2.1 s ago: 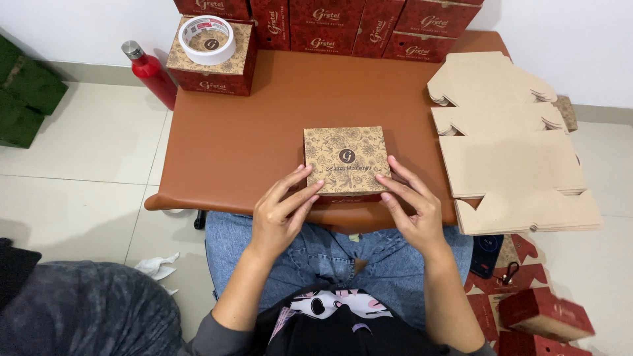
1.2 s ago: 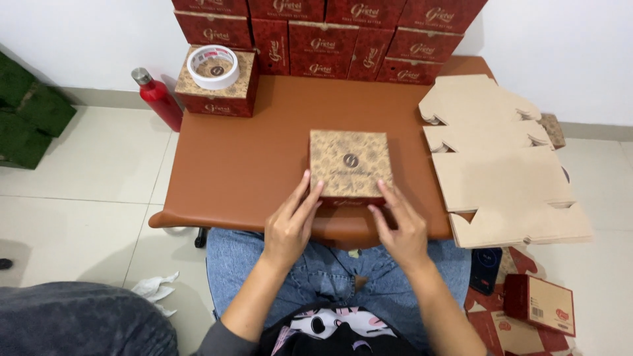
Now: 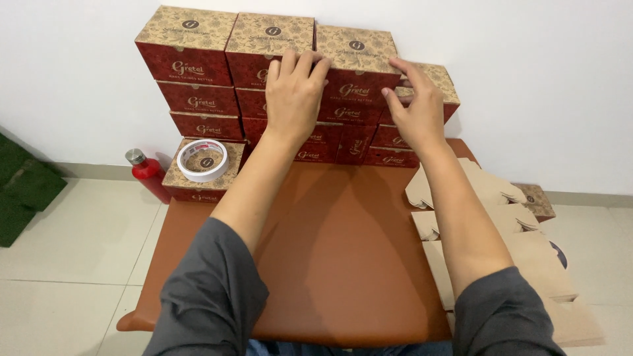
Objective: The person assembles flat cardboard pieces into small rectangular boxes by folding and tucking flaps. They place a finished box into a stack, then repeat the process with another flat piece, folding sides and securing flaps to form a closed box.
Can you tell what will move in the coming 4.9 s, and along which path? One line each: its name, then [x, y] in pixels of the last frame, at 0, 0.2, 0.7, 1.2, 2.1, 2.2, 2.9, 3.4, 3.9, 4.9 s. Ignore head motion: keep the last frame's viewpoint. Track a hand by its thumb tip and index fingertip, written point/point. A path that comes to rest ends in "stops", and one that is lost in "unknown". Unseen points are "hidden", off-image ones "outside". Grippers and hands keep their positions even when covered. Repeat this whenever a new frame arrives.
die-cut cardboard box blank, tan and red: [514, 247] [514, 247] [514, 247] [514, 247] [487, 255] [487, 256] [486, 251] [503, 263] [390, 298] [316, 256]
left hand: [323, 77]/[327, 60] [314, 61]/[323, 51] [333, 133]/[337, 109] [336, 283]/[336, 253] [461, 349]/[467, 317] [459, 326]/[468, 317] [459, 324]/[467, 337] [478, 339]/[483, 332] outside [278, 333]/[289, 309]
right hand: [386, 91]/[389, 61] [381, 80]/[386, 51] [375, 168]/[374, 145] [343, 284]/[344, 254] [581, 346]/[553, 303] [577, 341]/[554, 302] [559, 350]/[547, 322] outside/[568, 352] outside [349, 335]/[358, 295]

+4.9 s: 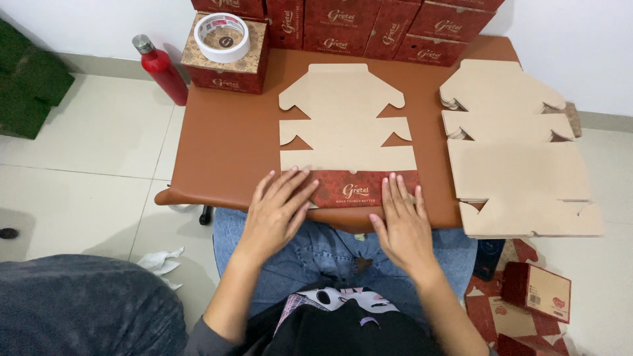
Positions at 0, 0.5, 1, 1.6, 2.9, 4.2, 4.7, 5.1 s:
die-cut cardboard box blank, tan and red: [345, 140] [345, 135] [349, 161] [350, 151] [368, 138] [349, 167] [346, 169] [349, 172]
left hand: [308, 204]/[319, 184] [310, 222]/[312, 175] [292, 207]/[300, 207] [298, 167]/[279, 153] [316, 126]/[316, 114] [307, 168]/[297, 144] [323, 156]/[332, 109] [325, 156]/[328, 132]
right hand: [371, 214]/[382, 181] [306, 225]/[316, 182] [406, 232]/[396, 209] [393, 175]/[416, 142] [412, 139]/[434, 109] [336, 209]/[356, 170] [359, 170]/[347, 152] [380, 152]/[371, 133]

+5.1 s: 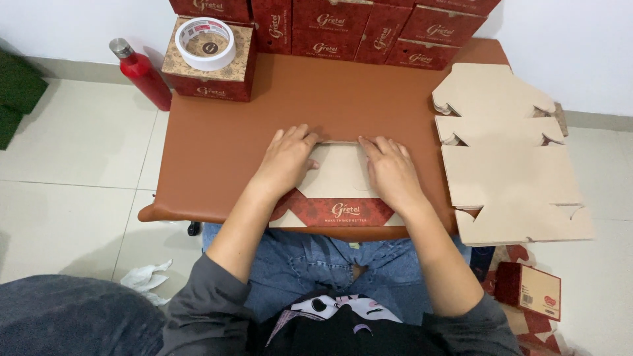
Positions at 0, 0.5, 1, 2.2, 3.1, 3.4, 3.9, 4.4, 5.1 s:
die-cut cardboard box blank, tan and red: [340, 184] [341, 188] [348, 184] [340, 185] [345, 180] [345, 184] [341, 184] [315, 179] [312, 170]
left hand: [315, 168]/[318, 144] [308, 170]/[298, 138] [313, 171]/[329, 150] [315, 169]/[326, 148] [342, 209]/[328, 165] [338, 166]/[325, 126] [306, 136]/[303, 132] [224, 172]/[217, 170] [194, 174]/[189, 160]
right hand: [372, 163]/[362, 142] [323, 163]/[307, 142] [392, 181]/[407, 163] [356, 219]/[363, 184] [364, 220]/[366, 185] [361, 221]/[365, 186] [344, 240]/[336, 226] [400, 193]/[384, 179] [405, 216]/[391, 206]

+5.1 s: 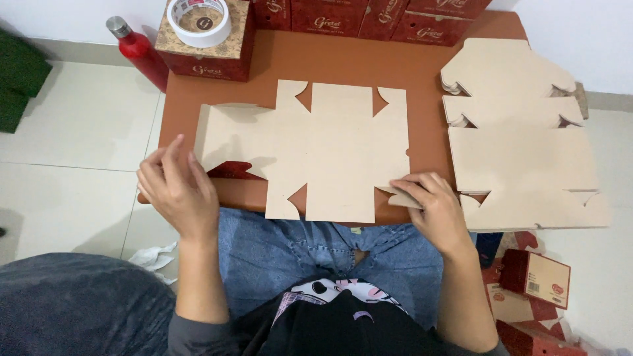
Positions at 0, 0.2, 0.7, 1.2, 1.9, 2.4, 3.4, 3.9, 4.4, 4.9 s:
die-cut cardboard box blank, tan and red: [312, 150] [313, 147] [317, 145] [315, 144] [310, 137] [308, 139] [299, 136] [307, 139] [358, 149] [353, 133]
left hand: [187, 153]/[181, 138] [333, 200]/[346, 186] [376, 206]/[382, 189] [334, 212]/[349, 185] [317, 167]/[327, 167] [234, 176]/[248, 161] [259, 172]/[254, 147] [275, 188]/[273, 178] [302, 143]/[297, 134] [372, 212]/[352, 157]
right hand: [408, 199]/[392, 189] [393, 184]/[397, 165] [379, 200]/[377, 176] [403, 197]/[399, 175] [333, 204]/[331, 178] [306, 228]/[311, 175] [274, 199]/[266, 174] [401, 189]/[416, 171] [395, 242]/[394, 233] [391, 224]/[406, 202]

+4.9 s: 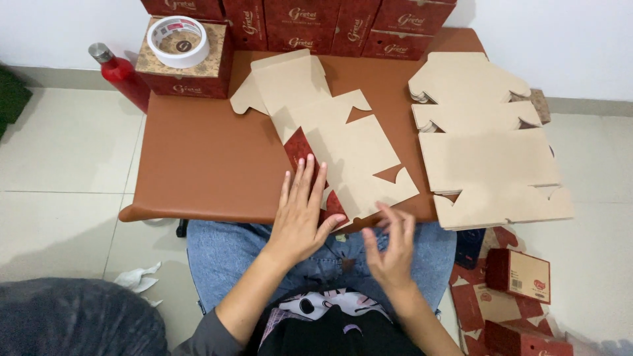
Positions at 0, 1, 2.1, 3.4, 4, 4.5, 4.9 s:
die-cut cardboard box blank, tan and red: [324, 141] [312, 140] [297, 139] [300, 136] [296, 136] [295, 137] [301, 140]
left hand: [347, 216]/[326, 164] [323, 206]/[316, 177] [322, 209]/[322, 167] [319, 210]/[324, 172] [320, 210]/[324, 172] [315, 205]/[307, 157] [318, 202]/[289, 129]
right hand: [367, 227]/[381, 205] [350, 222]/[352, 199] [341, 193]/[330, 177] [353, 100]/[353, 91] [309, 127]/[308, 111] [384, 172]/[371, 154] [370, 215]/[371, 202]

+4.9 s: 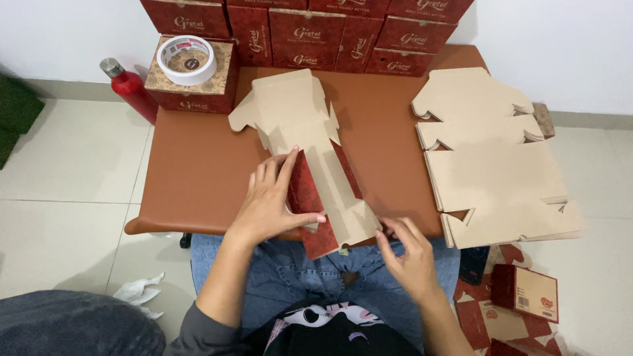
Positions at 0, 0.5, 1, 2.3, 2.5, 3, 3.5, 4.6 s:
die-cut cardboard box blank, tan and red: [309, 158] [333, 162] [332, 177] [316, 174] [317, 173] [340, 171] [335, 164] [324, 161]
left hand: [325, 221]/[297, 147] [333, 203]/[318, 160] [338, 221]/[339, 202] [355, 207]/[358, 214] [358, 207]/[357, 214] [347, 225]/[352, 235] [332, 247]/[330, 216] [306, 225]/[300, 229]
right hand: [377, 234]/[378, 220] [437, 181]/[446, 159] [410, 249]/[417, 252] [398, 216]/[390, 214] [390, 219]/[380, 218] [443, 206]/[424, 186] [350, 240]/[342, 235] [332, 212]/[332, 210]

